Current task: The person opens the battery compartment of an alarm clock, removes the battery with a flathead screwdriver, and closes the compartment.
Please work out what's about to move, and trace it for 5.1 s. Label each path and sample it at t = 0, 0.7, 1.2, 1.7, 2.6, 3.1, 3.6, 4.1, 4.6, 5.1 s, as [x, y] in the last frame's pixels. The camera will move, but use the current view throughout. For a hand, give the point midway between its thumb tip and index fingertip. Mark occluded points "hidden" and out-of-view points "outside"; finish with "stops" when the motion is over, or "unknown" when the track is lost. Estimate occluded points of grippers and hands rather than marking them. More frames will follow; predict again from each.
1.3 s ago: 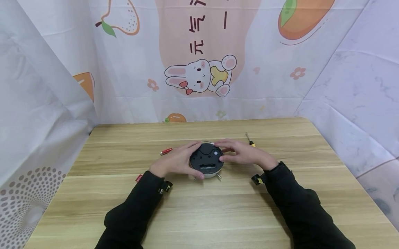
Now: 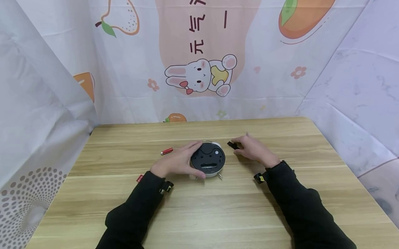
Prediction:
black battery cover: [233, 145] [233, 148] [232, 148] [231, 147] [228, 142] [220, 149] [213, 156] [208, 159] stops
right hand: [236, 148] [237, 152] [234, 148] [233, 148] [232, 145] [222, 152] [217, 158] [215, 161] stops

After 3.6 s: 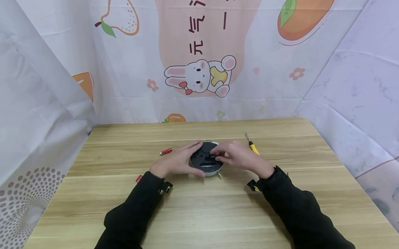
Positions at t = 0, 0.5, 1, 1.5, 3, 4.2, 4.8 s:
black battery cover: [213, 156] [207, 159] [207, 160] [207, 160] [207, 162] [208, 163] [208, 165]
left hand: [208, 158] [205, 162] [203, 163] [202, 164] [202, 165] [206, 166] [206, 166]
right hand: [216, 158] [214, 161] [216, 161] [216, 162] [216, 163] [216, 165] [216, 168]

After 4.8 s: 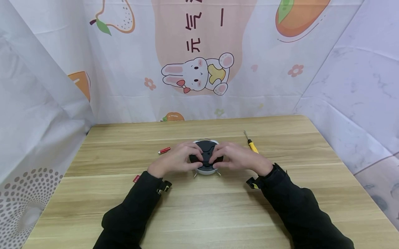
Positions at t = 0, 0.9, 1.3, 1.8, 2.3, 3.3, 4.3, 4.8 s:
left hand: [205, 165] [204, 166] [204, 165] [207, 164] [208, 164] [206, 164] [208, 150] [208, 156]
right hand: [215, 167] [215, 171] [216, 171] [216, 171] [216, 172] [215, 173] [220, 155] [222, 156]

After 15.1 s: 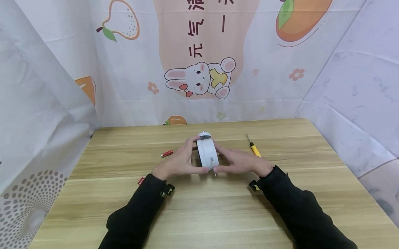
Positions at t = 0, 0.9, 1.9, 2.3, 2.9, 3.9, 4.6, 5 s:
white twin-bell alarm clock: [208, 153] [205, 151] [204, 151] [205, 151] [207, 153] [209, 156] [209, 159] [207, 164]
left hand: [208, 153] [205, 150] [203, 147] [202, 147] [204, 151] [206, 158] [202, 169] [200, 174]

